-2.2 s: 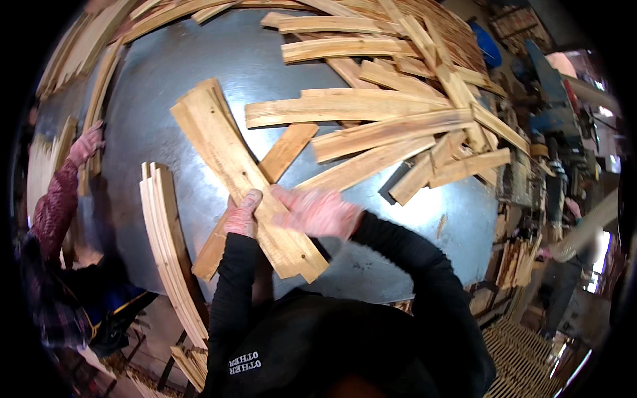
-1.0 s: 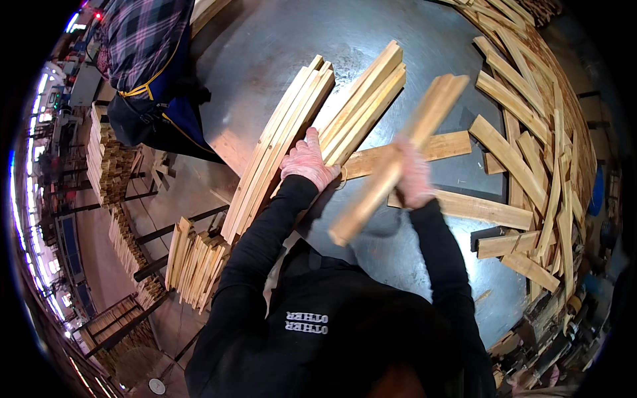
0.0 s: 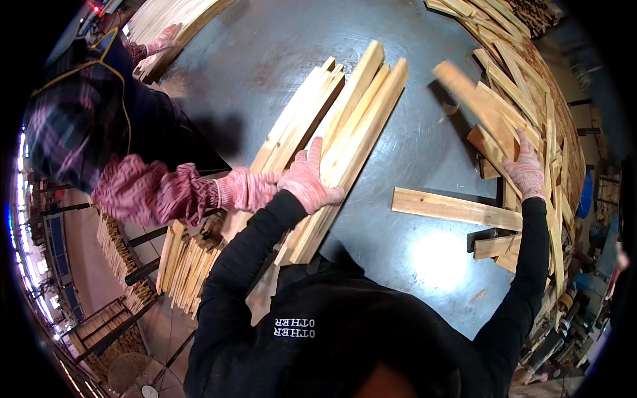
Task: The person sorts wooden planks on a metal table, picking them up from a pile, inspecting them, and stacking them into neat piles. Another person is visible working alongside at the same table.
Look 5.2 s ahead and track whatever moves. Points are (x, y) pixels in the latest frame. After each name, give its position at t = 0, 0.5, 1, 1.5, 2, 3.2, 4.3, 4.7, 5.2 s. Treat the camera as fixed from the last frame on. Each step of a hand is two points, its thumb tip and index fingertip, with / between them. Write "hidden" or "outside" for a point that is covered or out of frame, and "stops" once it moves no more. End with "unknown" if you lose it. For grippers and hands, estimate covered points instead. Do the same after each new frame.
bundle of wooden planks: (343, 154) (346, 157) (352, 160) (349, 168) (353, 167) (358, 124) (341, 140) (250, 95) (183, 35)
orange-brown wooden plank: (360, 161) (360, 168) (371, 179) (376, 188) (383, 180) hidden hidden hidden hidden
knotted wooden plank: hidden hidden hidden hidden hidden hidden (242, 90) (221, 82) (180, 28)
left hand: (338, 193)/(312, 141) (322, 162)/(312, 152) (337, 139)/(328, 122) (281, 245)/(292, 242) (276, 231)/(304, 232) (350, 187)/(327, 149) (261, 130)/(267, 128) (219, 99)/(233, 98) (165, 50)/(175, 48)
right hand: (504, 156)/(514, 134) (362, 161)/(383, 157) (394, 113)/(410, 108) (383, 77)/(397, 72) (389, 65)/(407, 58) (393, 61)/(394, 50) (362, 147)/(385, 137) (258, 86)/(275, 78) (191, 48)/(209, 35)

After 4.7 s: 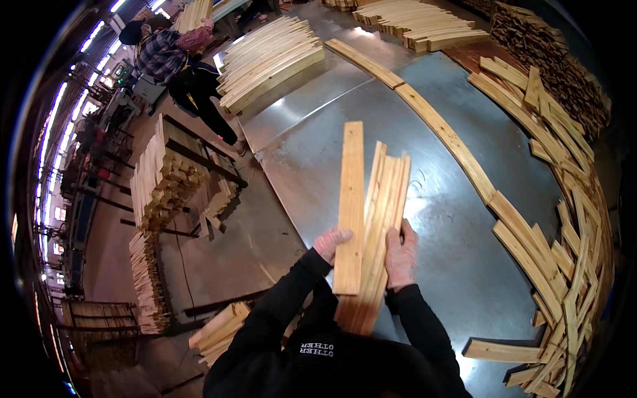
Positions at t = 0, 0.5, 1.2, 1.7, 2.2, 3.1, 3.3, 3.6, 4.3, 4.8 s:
bundle of wooden planks: (379, 234) (304, 116) outside (304, 100) (293, 86) (285, 83) (289, 90) (289, 94) (292, 92) (284, 87)
knotted wooden plank: (350, 207) (297, 102) (256, 24) (287, 117) (258, 95) (314, 88) (306, 108) (296, 109) (299, 108) (294, 105)
few knotted wooden planks: hidden hidden hidden hidden hidden (279, 93) (282, 97) (283, 99) (284, 98) (238, 89)
left hand: (348, 230)/(358, 227) (278, 124)/(288, 125) (244, 24)/(258, 21) (263, 133)/(272, 135) (239, 112)/(253, 112) (261, 108)/(262, 109) (263, 109)/(268, 111) (263, 114)/(269, 114) (263, 116)/(265, 119) (212, 111)/(218, 115)
right hand: (390, 227)/(403, 218) (311, 137)/(331, 127) (275, 19)/outside (304, 138)/(307, 114) (274, 125)/(296, 111) (304, 88)/(314, 87) (303, 102)/(306, 105) (293, 103)/(300, 104) (292, 104)/(302, 105) (290, 101)/(294, 102)

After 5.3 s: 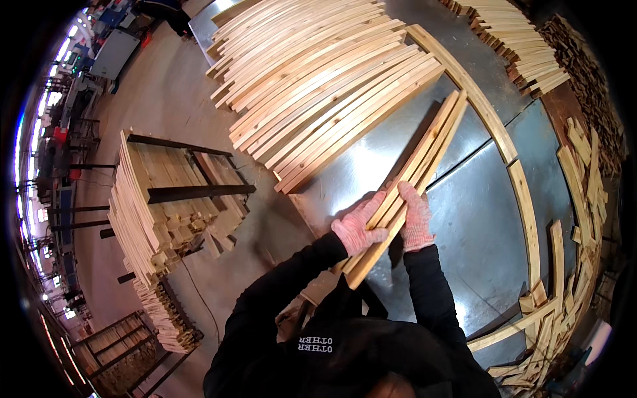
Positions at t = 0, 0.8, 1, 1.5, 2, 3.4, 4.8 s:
bundle of wooden planks: (358, 119) (358, 119) (358, 119) (358, 119) (397, 152) (358, 101) (358, 101)
knotted wooden plank: (413, 191) (588, 203) (515, 203) (403, 154) (421, 172) (426, 145) hidden
few knotted wooden planks: (400, 181) (438, 178) (433, 179) (272, 92) (362, 150) (399, 124) (338, 48)
left hand: (381, 233)/(375, 193) (391, 247)/(401, 216) (402, 234)/(407, 204) (260, 180)/(257, 148) (319, 213)/(320, 183) (353, 197)/(352, 183) (301, 104)/(296, 63)
right hand: (403, 185)/(401, 178) (601, 177)/(590, 185) (526, 185)/(510, 190) (400, 141)/(401, 144) (404, 166)/(410, 166) (409, 143)/(420, 151) (487, 212)/(515, 183)

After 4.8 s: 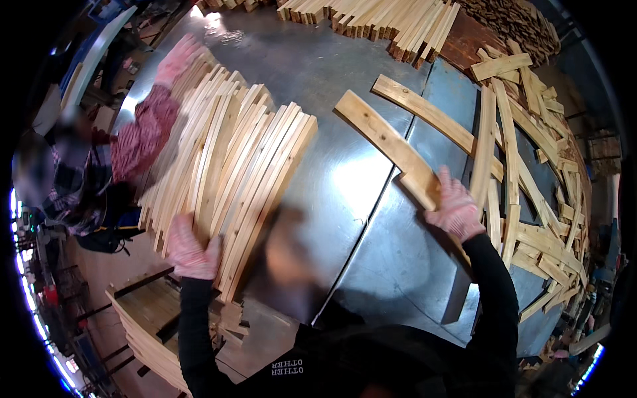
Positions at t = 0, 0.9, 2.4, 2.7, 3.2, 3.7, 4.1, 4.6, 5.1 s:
few knotted wooden planks: (212, 169) (207, 190) hidden hidden hidden hidden hidden hidden hidden
stack of wooden planks: hidden (458, 246) (428, 254) (410, 271) (414, 268) (393, 287) (358, 227) (401, 239) (418, 268)
long knotted wooden plank: hidden hidden (465, 161) (453, 147) (410, 272) (386, 296) (353, 213) hidden hidden
pair of long wooden planks: hidden hidden (506, 265) (506, 265) (506, 265) (499, 268) (482, 262) (415, 248) (442, 260)
wide pale wooden plank: hidden hidden (511, 159) (511, 159) (511, 159) (511, 159) (511, 159) (508, 146) (519, 244)
left hand: (217, 238)/(190, 213) (214, 292)/(205, 271) (426, 279)/(436, 267) (423, 280)/(419, 272) (421, 281)/(420, 270) (405, 304)/(398, 293) (368, 279)/(352, 260) (394, 288)/(371, 258) (446, 294)/(468, 266)
right hand: (429, 216)/(445, 170) (479, 259)/(479, 240) (442, 282)/(443, 264) (467, 170)/(483, 148) (481, 279)/(498, 257) (487, 275)/(501, 254) (474, 252)/(473, 252) (483, 195)/(502, 183) (520, 287)/(509, 275)

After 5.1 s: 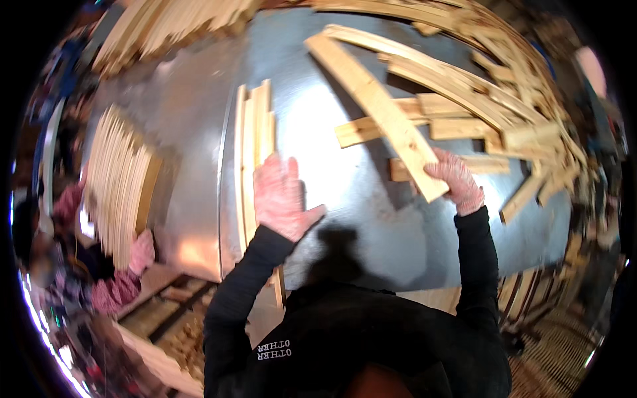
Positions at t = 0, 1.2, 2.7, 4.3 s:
stack of wooden planks: (256, 169) (256, 169) (256, 169) (254, 185)
wide pale wooden plank: (378, 109) (534, 279) hidden hidden
slim wooden plank: hidden (518, 153) (355, 161) (277, 164)
slim wooden plank: hidden hidden (399, 178) (286, 162)
left hand: (321, 209)/(299, 163) (500, 196)/(512, 183) (393, 220)/(381, 207) (304, 231)/(266, 209)
right hand: (427, 166)/(412, 160) (523, 276)/(520, 278) (411, 194)/(406, 179) (371, 109)/(362, 81)

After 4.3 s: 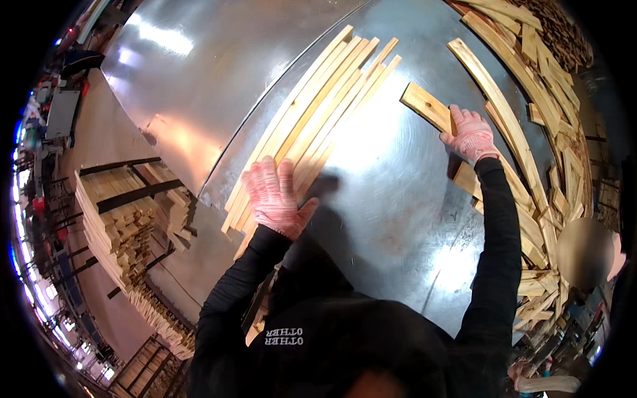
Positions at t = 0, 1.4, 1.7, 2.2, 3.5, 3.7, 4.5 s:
stack of wooden planks: (299, 129) (295, 148) (295, 148) (302, 157) (314, 118) (350, 109) (322, 142)
slim wooden plank: (333, 124) (323, 146) (323, 146) hidden hidden hidden hidden
slim wooden plank: (343, 129) (331, 156) (331, 156) hidden hidden hidden hidden
wide knotted wooden plank: (468, 139) (444, 175) (359, 158) (368, 175) hidden hidden hidden
reddish wooden plank: hidden hidden hidden hidden (519, 129) (526, 141) (480, 213)
light wooden plank: hidden hidden hidden hidden (518, 149) (518, 149) (514, 197)
left hand: (313, 204)/(293, 161) (259, 234)/(220, 231) (233, 255)/(229, 257) (236, 249)/(247, 242) (275, 164)/(258, 132) (356, 192)/(345, 145) (451, 239)/(442, 232)
right hand: (447, 139)/(456, 110) (441, 170)/(458, 162) (370, 155)/(383, 145) (355, 81)/(374, 55) (345, 191)/(364, 155) (503, 156)/(534, 139) (492, 229)/(490, 224)

